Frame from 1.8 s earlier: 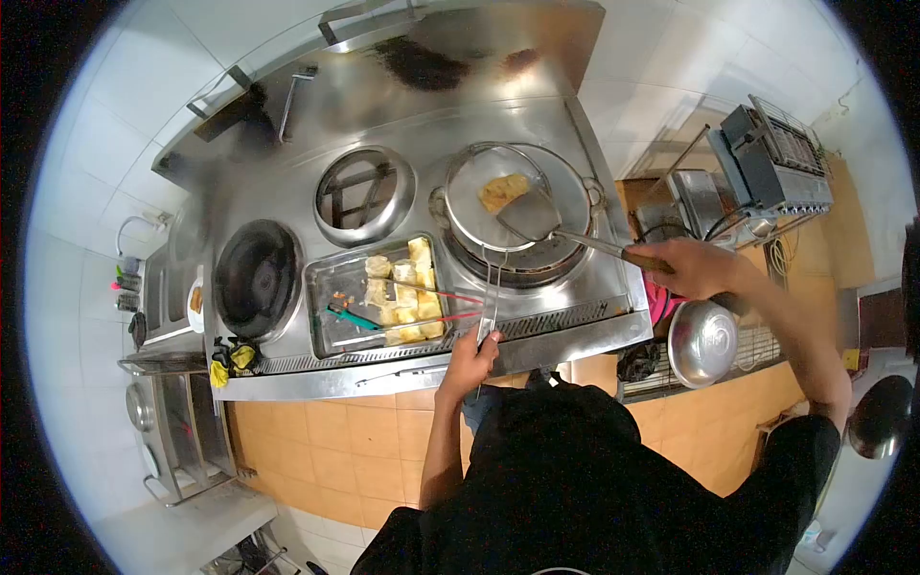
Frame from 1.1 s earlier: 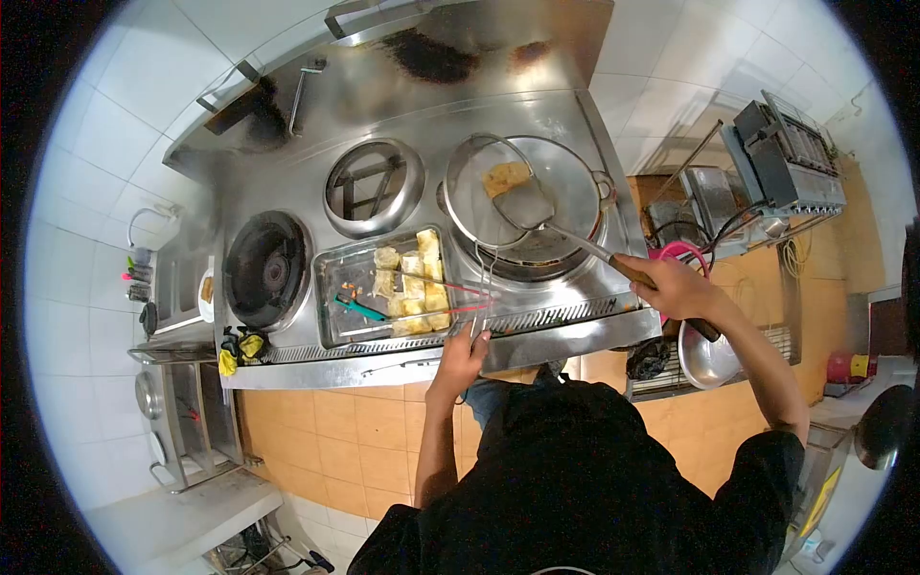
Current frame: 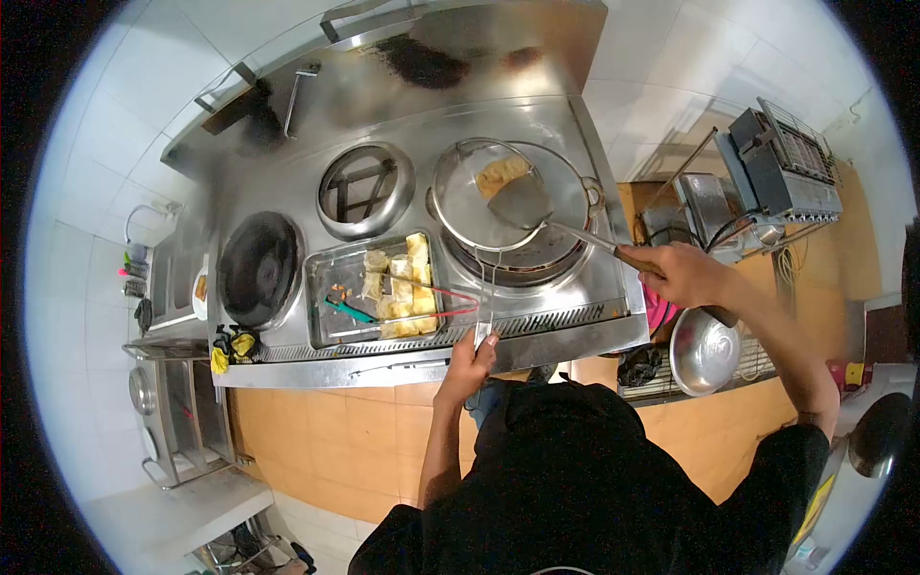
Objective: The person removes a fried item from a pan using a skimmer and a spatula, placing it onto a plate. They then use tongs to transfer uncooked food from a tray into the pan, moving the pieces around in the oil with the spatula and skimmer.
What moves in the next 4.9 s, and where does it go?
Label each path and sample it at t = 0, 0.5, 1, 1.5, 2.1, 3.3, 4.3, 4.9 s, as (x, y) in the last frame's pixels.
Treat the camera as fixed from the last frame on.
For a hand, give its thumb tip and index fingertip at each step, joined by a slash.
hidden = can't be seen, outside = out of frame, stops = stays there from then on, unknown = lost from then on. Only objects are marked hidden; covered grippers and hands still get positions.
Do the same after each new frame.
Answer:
wire mesh skimmer: (490, 221) (499, 233) (505, 231) (498, 230) (512, 241) (513, 251) (508, 238) (501, 228)
metal spatula with wooden handle: (571, 231) (572, 235) (575, 230) (565, 245) (595, 173) (601, 168) (586, 207) (626, 199)
golden fried roll: (500, 175) (502, 172) (503, 169) (502, 172) (519, 193) (526, 208) hidden (519, 199)
left hand: (494, 334)/(494, 338) (497, 343)/(497, 349) (502, 342)/(501, 346) (495, 340)/(494, 345) (495, 352)/(495, 358) (498, 358)/(495, 359) (486, 336)/(485, 340) (494, 335)/(496, 342)
right hand: (648, 277)/(626, 248) (648, 280)/(625, 251) (641, 284)/(621, 255) (641, 303)/(619, 270) (697, 234)/(661, 197) (689, 173)/(648, 161) (678, 233)/(649, 205) (711, 212)/(680, 190)

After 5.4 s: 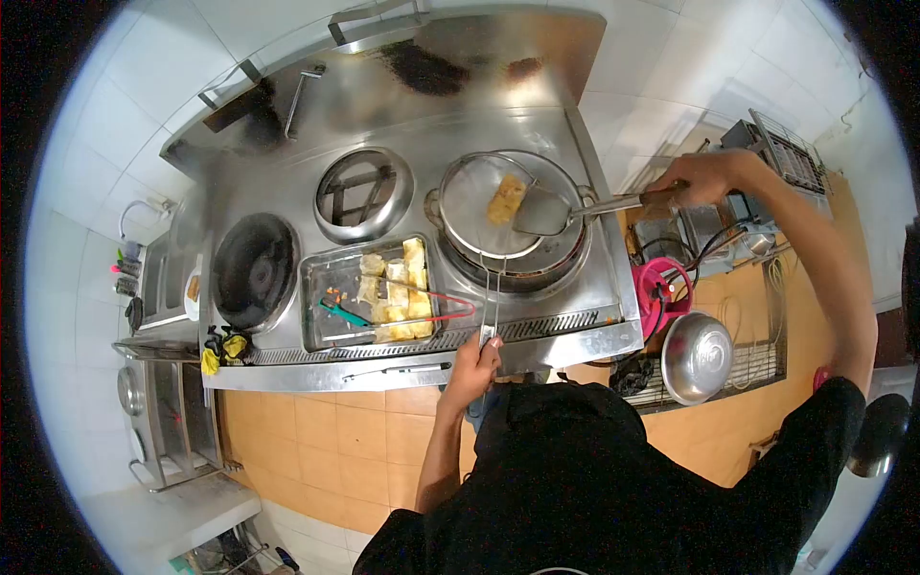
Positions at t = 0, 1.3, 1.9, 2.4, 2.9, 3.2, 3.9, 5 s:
wire mesh skimmer: (493, 231) (500, 238) (503, 229) (511, 232) (508, 244) (521, 257) (497, 243) (500, 226)
metal spatula with wooden handle: (592, 210) (576, 222) (598, 206) (581, 210) (595, 223) (610, 222) (582, 224) (575, 206)
golden fried roll: (506, 200) (511, 192) (528, 171) (503, 199) (504, 218) (524, 224) (507, 206) (513, 182)
left hand: (496, 339)/(498, 346) (495, 344)/(497, 352) (495, 334)/(499, 343) (497, 331)/(500, 341) (496, 334)/(498, 343) (495, 347)/(496, 355) (487, 345)/(486, 354) (486, 321)/(493, 333)
right hand: (678, 203)/(650, 192) (661, 245)/(634, 225) (678, 252)/(651, 222) (661, 275)/(636, 240) (676, 258)/(652, 238) (687, 218)/(660, 205) (668, 233)/(640, 220) (642, 273)/(627, 241)

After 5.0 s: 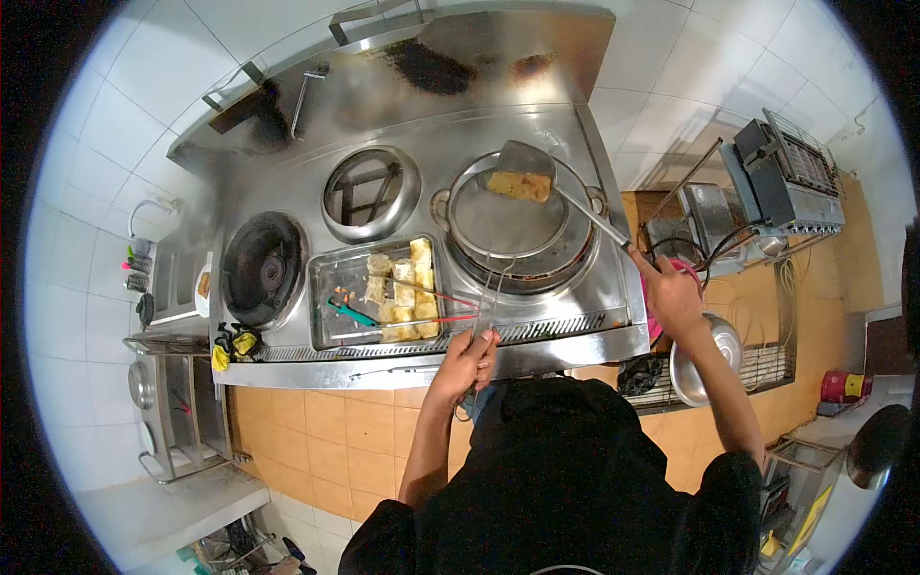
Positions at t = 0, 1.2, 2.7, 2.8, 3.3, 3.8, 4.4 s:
wire mesh skimmer: (505, 231) (499, 233) (473, 211) (450, 211) (320, 242) (203, 278) (170, 306)
metal spatula with wooden handle: (582, 210) (596, 208) (523, 226) (491, 237) (378, 264) (232, 278) (180, 302)
golden fried roll: (519, 185) (499, 208) (480, 188) (455, 191) (337, 215) (213, 252) (176, 293)
left hand: (489, 327)/(496, 338) (487, 327)/(491, 339) (417, 310)/(418, 316) (398, 311)/(398, 317) (297, 342)/(300, 349) (202, 355)/(207, 360) (173, 355)/(174, 359)
right hand: (649, 280)/(634, 247) (658, 294)/(650, 261) (557, 318)/(561, 284) (532, 327)/(536, 291) (383, 372)/(407, 338) (231, 375)/(254, 344) (182, 354)/(190, 332)

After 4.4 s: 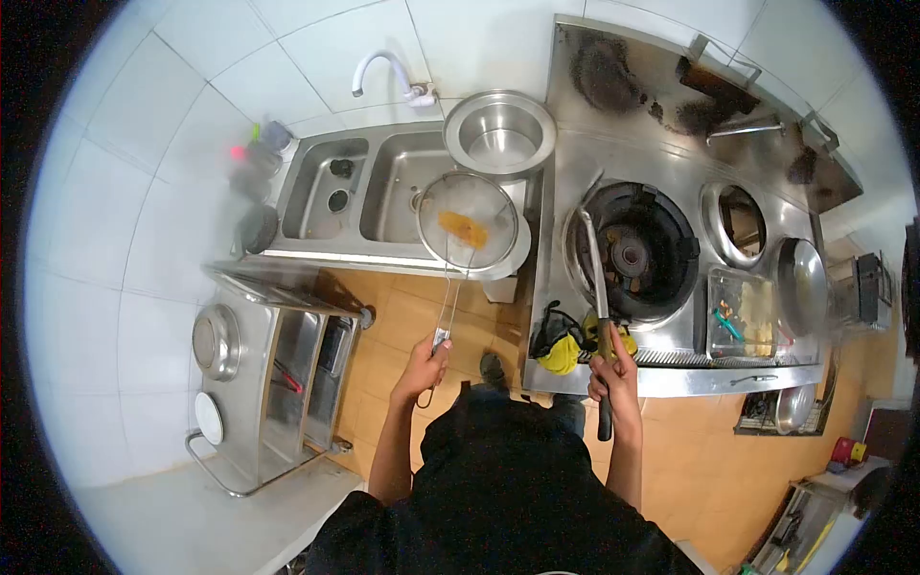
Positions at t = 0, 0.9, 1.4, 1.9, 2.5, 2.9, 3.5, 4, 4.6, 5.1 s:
wire mesh skimmer: (464, 250) (441, 263) (446, 257) (438, 263) (410, 274) (403, 285) (406, 267) (423, 238) (434, 245) (428, 248)
metal spatula with wooden handle: (597, 266) (534, 280) (507, 282) (530, 268) (525, 244) (519, 258) (535, 278) (526, 292) (539, 282) (546, 268)
golden fried roll: (463, 229) (461, 241) (457, 233) (471, 224) (476, 231) (474, 238) (474, 250) (479, 249) (495, 240) (490, 236)
left hand: (450, 340)/(447, 348) (431, 346)/(430, 350) (441, 338)/(436, 340) (434, 340)/(438, 343) (412, 354)/(417, 360) (411, 360)/(414, 365) (415, 346)/(418, 354) (444, 319)/(445, 325) (453, 320)/(454, 328) (450, 322)/(451, 335)
right hand: (598, 358)/(612, 321) (551, 354)/(561, 323) (542, 346)/(538, 317) (564, 335)/(557, 306) (564, 315)/(558, 281) (570, 323)/(557, 290) (583, 358)/(576, 324) (578, 366)/(566, 336) (588, 354)/(579, 324) (593, 351)/(586, 319)

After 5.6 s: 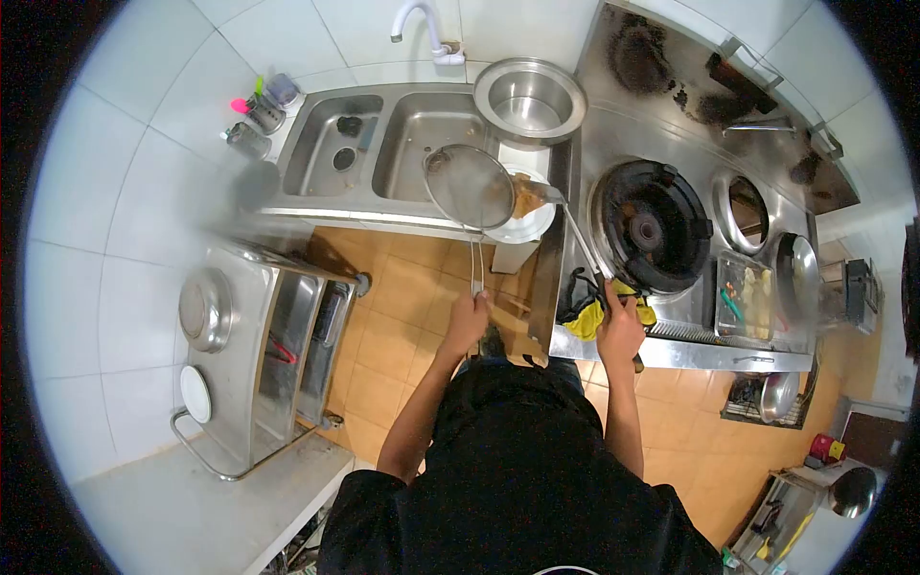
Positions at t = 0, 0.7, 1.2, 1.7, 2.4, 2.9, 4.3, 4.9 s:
wire mesh skimmer: (471, 207) (459, 211) (457, 219) (462, 211) (539, 225) (758, 265) (789, 319) (740, 256)
metal spatula with wooden handle: (576, 231) (570, 232) (564, 249) (570, 253) (643, 273) (770, 296) (796, 326) (743, 284)
left hand: (484, 289)/(481, 299) (472, 293)/(474, 299) (471, 304)/(474, 311) (480, 294)/(482, 303) (559, 336)/(554, 344) (742, 334)/(736, 342) (780, 382)/(778, 373) (716, 352)/(717, 337)
right hand: (611, 316)/(609, 280) (597, 315)/(600, 277) (574, 322)/(584, 297) (583, 331)/(590, 310) (662, 361)/(658, 335) (761, 367)/(761, 351) (784, 379)/(787, 364) (730, 342)/(729, 328)

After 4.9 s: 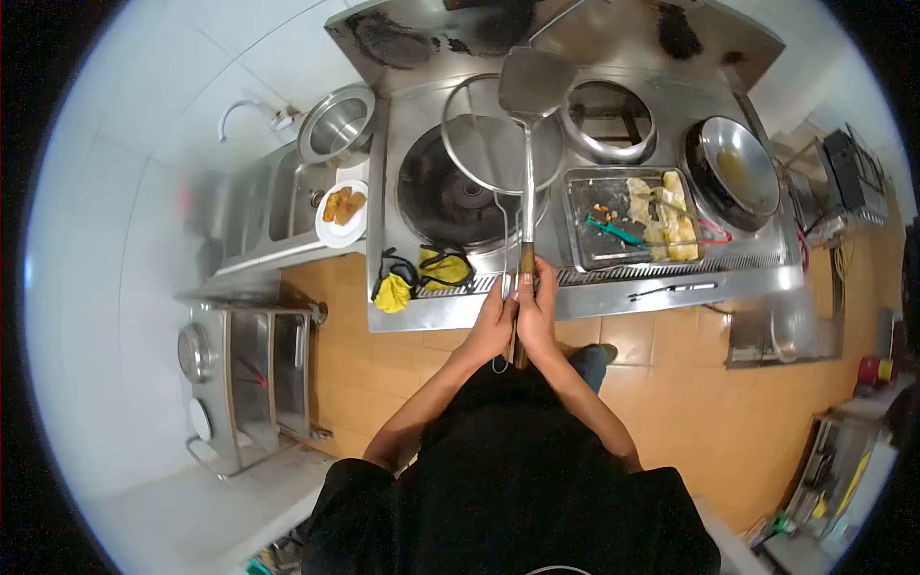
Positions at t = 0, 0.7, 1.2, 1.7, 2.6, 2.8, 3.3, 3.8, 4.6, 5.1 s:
wire mesh skimmer: (502, 164) (421, 145) (359, 161) (352, 147) (608, 148) (692, 158) (759, 178) (767, 153) (740, 178) (737, 191)
metal spatula with wooden handle: (528, 194) (463, 197) (408, 198) (401, 185) (650, 205) (722, 218) (773, 228) (779, 185) stops
left hand: (515, 291)/(520, 271) (425, 266)/(439, 252) (371, 285)/(382, 267) (365, 276)/(375, 254) (621, 285)/(622, 264) (697, 289)/(696, 269) (750, 292)/(749, 278) (770, 252)/(765, 234) (765, 256)/(760, 254) (765, 272)/(760, 269)
right hand: (528, 272)/(533, 255) (484, 345)/(487, 337) (476, 321)/(499, 310) (481, 324)/(493, 316) (613, 364)/(603, 353) (686, 350)/(677, 336) (747, 324)/(742, 300) (780, 263)/(771, 265) (792, 246)/(789, 244) (794, 244)/(792, 241)

